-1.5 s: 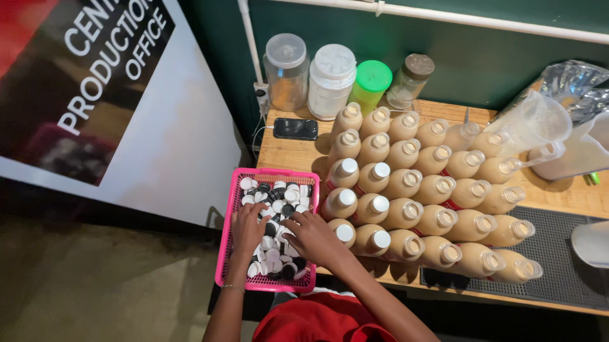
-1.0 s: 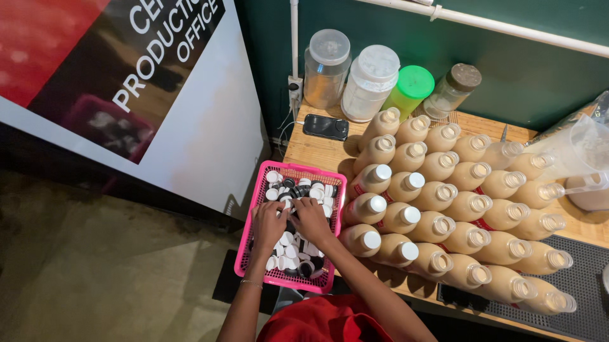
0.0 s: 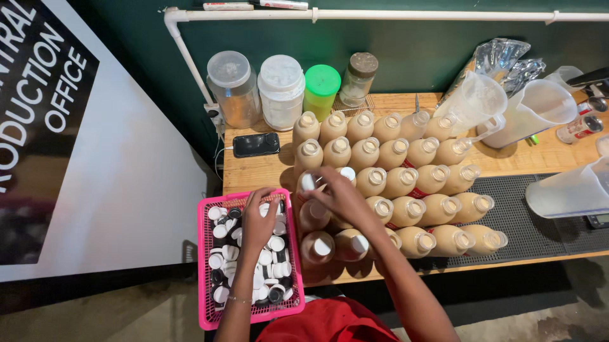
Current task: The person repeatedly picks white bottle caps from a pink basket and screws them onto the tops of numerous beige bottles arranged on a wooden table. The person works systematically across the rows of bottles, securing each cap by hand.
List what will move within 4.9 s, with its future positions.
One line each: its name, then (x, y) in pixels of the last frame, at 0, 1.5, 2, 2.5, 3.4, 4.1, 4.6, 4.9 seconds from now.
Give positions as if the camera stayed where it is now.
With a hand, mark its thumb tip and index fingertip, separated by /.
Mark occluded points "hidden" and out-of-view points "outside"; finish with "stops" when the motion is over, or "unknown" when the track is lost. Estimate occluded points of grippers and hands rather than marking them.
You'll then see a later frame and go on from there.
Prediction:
white bottle cap: (307, 182) (306, 146) hidden hidden (307, 149) stops
left hand: (277, 199)/(275, 189) (305, 165)/(307, 139) (308, 161)/(307, 142) (315, 162)/(308, 140) (313, 160)/(306, 140) (224, 245)/(223, 234) (229, 243)/(228, 231) (243, 234)/(242, 220)
right hand: (306, 194)/(307, 171) (307, 153)/(314, 141) (306, 156)/(309, 142) (308, 151)/(312, 146) (316, 151)/(316, 145) (248, 247)/(244, 230) (240, 241)/(241, 231) (248, 237)/(249, 227)

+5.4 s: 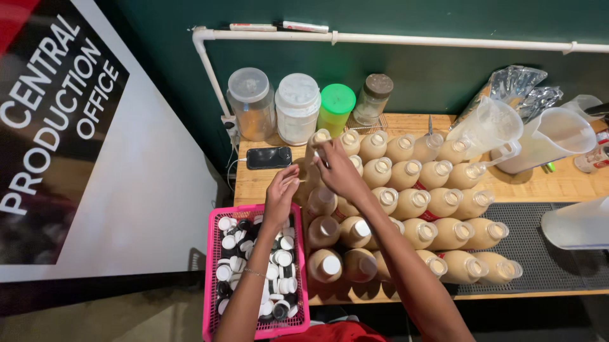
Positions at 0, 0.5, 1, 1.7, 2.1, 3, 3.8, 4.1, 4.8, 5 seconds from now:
white bottle cap: (321, 152) (320, 135) stops
left hand: (299, 180)/(297, 165) (321, 152)/(320, 127) (319, 152)/(322, 133) (317, 154)/(320, 132) (333, 151)/(326, 131) (320, 152)/(320, 130) (307, 160)/(302, 142) (254, 214)/(257, 200) (255, 243)/(252, 228) (262, 234)/(256, 216)
right hand: (314, 158)/(314, 147) (317, 145)/(315, 129) (322, 150)/(316, 131) (324, 138)/(329, 135) (327, 141)/(327, 135) (321, 147)/(326, 131) (319, 147)/(327, 131) (270, 215)/(270, 204) (271, 230)/(263, 225) (268, 223)/(261, 213)

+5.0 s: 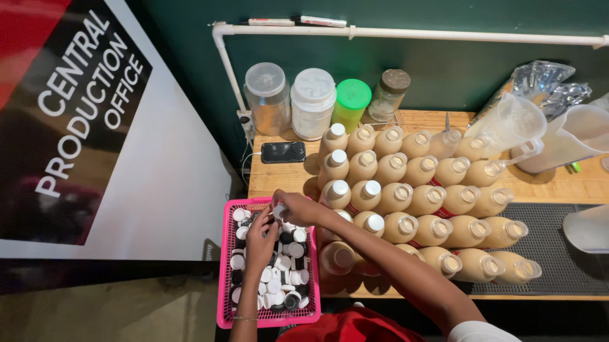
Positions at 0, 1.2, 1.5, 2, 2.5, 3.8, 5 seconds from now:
white bottle cap: (280, 211) (365, 155) (368, 156) (368, 156) (368, 156) (360, 157) (360, 157)
left hand: (276, 225)/(270, 207) (365, 170)/(360, 148) (362, 170)/(357, 157) (358, 168)/(356, 158) (358, 169)/(357, 156) (357, 168)/(352, 163) (354, 170)/(354, 163)
right hand: (282, 214)/(276, 204) (367, 165)/(362, 149) (374, 165)/(367, 151) (374, 169)/(369, 152) (375, 165)/(370, 155) (361, 164)/(370, 157) (363, 163)/(371, 159)

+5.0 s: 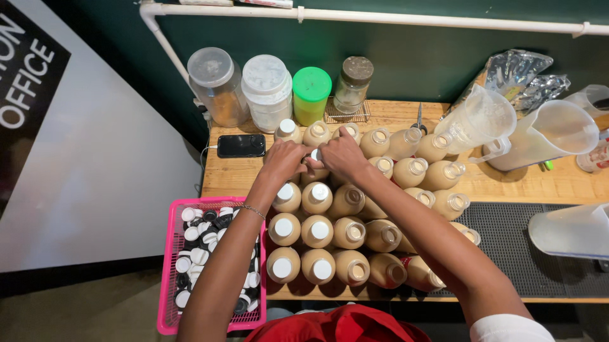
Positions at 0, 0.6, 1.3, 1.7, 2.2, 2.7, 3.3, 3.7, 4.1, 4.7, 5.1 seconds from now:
white bottle cap: hidden hidden hidden (197, 259) (189, 261) (196, 262) (287, 195) (322, 131) (319, 129) stops
left hand: (307, 169)/(307, 161) (308, 167)/(311, 148) (184, 274)/(185, 256) (175, 282)/(174, 265) (177, 283)/(173, 264) (181, 269)/(188, 257) (272, 191)/(282, 184) (299, 142)/(300, 124) (314, 142)/(311, 128) stops
right hand: (319, 161)/(328, 157) (312, 161)/(330, 149) (204, 270)/(203, 256) (201, 266)/(203, 254) (191, 272)/(192, 253) (189, 274)/(195, 254) (280, 204)/(280, 181) (320, 139)/(314, 119) (319, 138)/(311, 122) (326, 141)/(323, 127) (314, 138)/(325, 126)

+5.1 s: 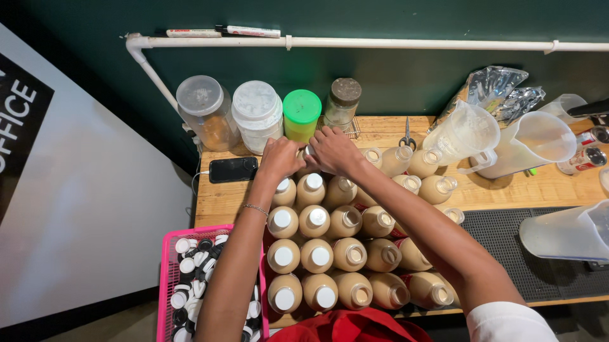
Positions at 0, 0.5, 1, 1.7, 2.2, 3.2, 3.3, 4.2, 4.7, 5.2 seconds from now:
left hand: (308, 161)/(306, 147) (303, 158)/(304, 157) (307, 161)/(302, 150) (307, 162)/(304, 147) (298, 165)/(300, 139) (220, 294)/(223, 277) (219, 293)/(222, 277) (223, 285)/(228, 268) (228, 274)/(233, 255) (324, 315)/(321, 276)
right hand: (308, 158)/(317, 145) (313, 150)/(321, 152) (314, 159)/(317, 146) (310, 156)/(317, 145) (301, 165)/(305, 147) (247, 265)/(243, 259) (247, 265)/(241, 261) (242, 279)/(239, 271) (239, 289)/(237, 274) (349, 301)/(348, 281)

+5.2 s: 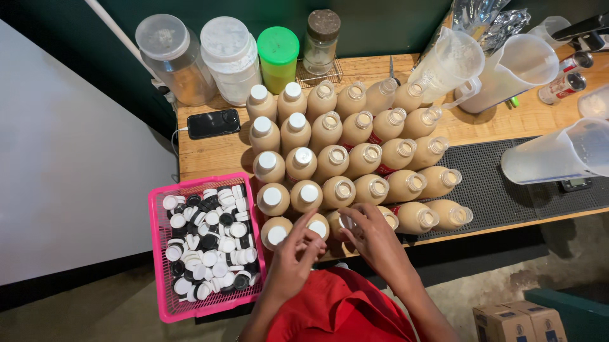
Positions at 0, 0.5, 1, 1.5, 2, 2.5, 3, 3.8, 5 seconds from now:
left hand: (319, 242)/(313, 208) (352, 245)/(342, 211) (345, 243)/(343, 211) (350, 246)/(344, 221) (342, 247)/(347, 212) (339, 249)/(347, 216) (349, 242)/(347, 215) (347, 238)/(348, 217) (218, 275)/(220, 265)
right hand: (341, 230)/(339, 211) (355, 237)/(344, 216) (353, 239)/(355, 203) (368, 233)/(360, 226) (369, 234)/(361, 228) (345, 227)/(365, 226) (358, 228)/(359, 224) (347, 227)/(362, 232) (237, 254)/(228, 239)

